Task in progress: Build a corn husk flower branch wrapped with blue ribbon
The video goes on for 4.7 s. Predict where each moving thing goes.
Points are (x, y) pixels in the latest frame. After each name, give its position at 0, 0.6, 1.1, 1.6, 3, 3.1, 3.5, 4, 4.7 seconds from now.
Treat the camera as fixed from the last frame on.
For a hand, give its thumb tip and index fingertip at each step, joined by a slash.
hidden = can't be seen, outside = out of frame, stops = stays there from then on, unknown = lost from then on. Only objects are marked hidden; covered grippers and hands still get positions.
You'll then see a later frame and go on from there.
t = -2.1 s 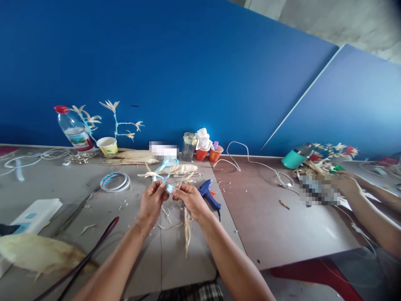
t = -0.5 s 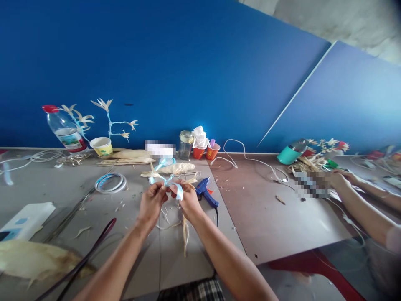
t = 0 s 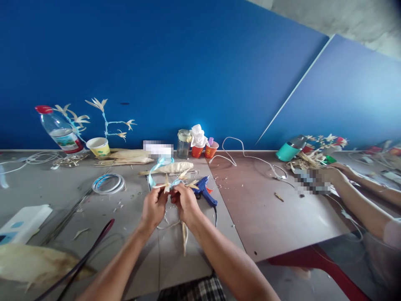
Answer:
corn husk flower branch: (169, 186) (171, 184) (173, 189) (172, 188) (174, 192) (175, 194) (176, 194) (171, 189) (171, 185)
light blue ribbon: (175, 183) (172, 177) (169, 181) (167, 196) (171, 200) (171, 203) (174, 199) (181, 190) (183, 187)
left hand: (172, 190)/(170, 191) (166, 185)/(163, 189) (168, 187)/(165, 191) (170, 190)/(167, 190) (171, 191)/(170, 192) (174, 193)/(170, 195) (174, 192)/(172, 196) (169, 190)/(166, 192) (171, 191)/(169, 187)
right hand: (174, 188)/(175, 191) (178, 188)/(179, 183) (176, 190)/(173, 181) (176, 189)/(172, 191) (175, 200)/(165, 191) (175, 203)/(165, 197) (172, 203)/(172, 193) (171, 196)/(174, 196) (173, 187)/(175, 193)

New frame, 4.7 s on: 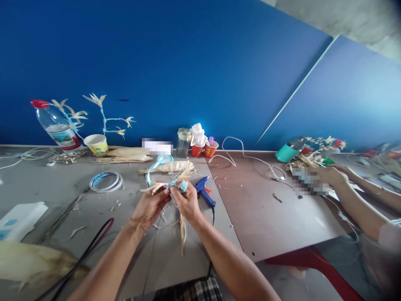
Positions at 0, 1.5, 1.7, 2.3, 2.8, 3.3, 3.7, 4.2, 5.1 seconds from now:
corn husk flower branch: (170, 184) (167, 186) (167, 186) (165, 185) (159, 181) (161, 182) (166, 183) (169, 185) (164, 188)
light blue ribbon: (182, 186) (175, 197) (175, 198) (174, 199) (164, 195) (173, 185) (175, 195) (178, 187) (166, 185)
left hand: (170, 190)/(168, 186) (168, 188)/(168, 185) (168, 188)/(167, 187) (165, 187)/(164, 189) (163, 184)/(162, 189) (165, 185)/(162, 189) (171, 188)/(168, 190) (172, 191)/(169, 187) (169, 190)/(165, 187)
right hand: (172, 187)/(174, 192) (168, 195)/(164, 197) (168, 197)/(166, 202) (168, 197)/(166, 202) (167, 208)/(168, 209) (181, 188)/(172, 182) (173, 189)/(170, 192) (173, 186)/(174, 189) (175, 194)/(169, 193)

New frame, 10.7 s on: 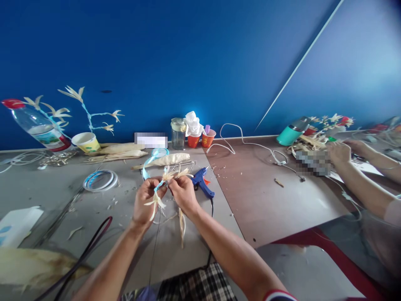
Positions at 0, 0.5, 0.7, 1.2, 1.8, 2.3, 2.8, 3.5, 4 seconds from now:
corn husk flower branch: (162, 182) (165, 190) (166, 191) (153, 180) (157, 180) (150, 181) (154, 182) (161, 183) (165, 190)
light blue ribbon: (160, 185) (165, 178) (165, 178) (164, 176) (161, 182) (163, 182) (162, 185) (160, 186) (166, 184)
left hand: (167, 187)/(159, 187) (167, 191)/(161, 192) (168, 193)/(162, 193) (159, 183)/(153, 183) (164, 185)/(155, 187) (159, 182)/(154, 181) (164, 184)/(157, 182) (168, 187)/(159, 188) (167, 190)/(163, 191)
right hand: (169, 180)/(171, 188) (167, 183)/(173, 189) (167, 181)/(176, 188) (168, 181)/(168, 173) (167, 178)/(170, 187) (165, 184)/(164, 179) (163, 184)/(163, 183) (167, 180)/(170, 187) unknown

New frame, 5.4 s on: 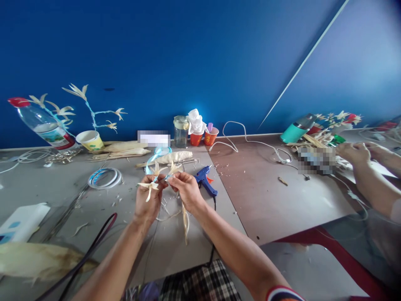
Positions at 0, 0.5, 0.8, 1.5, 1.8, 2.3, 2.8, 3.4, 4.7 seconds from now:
corn husk flower branch: (157, 178) (154, 178) (154, 178) (164, 182) (168, 188) (171, 190) (172, 191) (172, 192) (157, 179)
left hand: (166, 181)/(156, 180) (162, 180)/(153, 180) (163, 180)/(154, 181) (168, 185)/(162, 184) (167, 187)/(166, 189) (167, 189)/(169, 191) (166, 191)/(171, 191) (167, 191)/(172, 190) (166, 180)/(157, 182)

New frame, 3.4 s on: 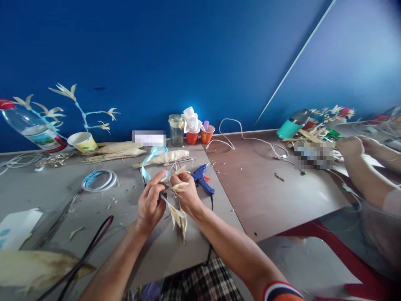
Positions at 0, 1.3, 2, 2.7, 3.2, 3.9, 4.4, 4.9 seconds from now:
corn husk flower branch: (168, 192) (152, 180) (148, 180) (158, 183) (168, 192) (150, 180) (152, 182) (153, 184)
light blue ribbon: (167, 177) (163, 178) (162, 178) (158, 185) (166, 188) (162, 179) (163, 184) (163, 185)
left hand: (163, 191)/(168, 191) (161, 181)/(152, 183) (160, 180)/(150, 182) (167, 185)/(159, 186) (165, 191)/(170, 192) (161, 180)/(153, 183) (163, 182)/(156, 182) (163, 183)/(158, 184)
right hand: (170, 177)/(176, 184) (165, 176)/(170, 179) (165, 178)/(165, 177) (167, 178)/(168, 179) (170, 174)/(174, 180) (164, 178)/(164, 171) (166, 185)/(164, 182) (169, 190)/(163, 182)

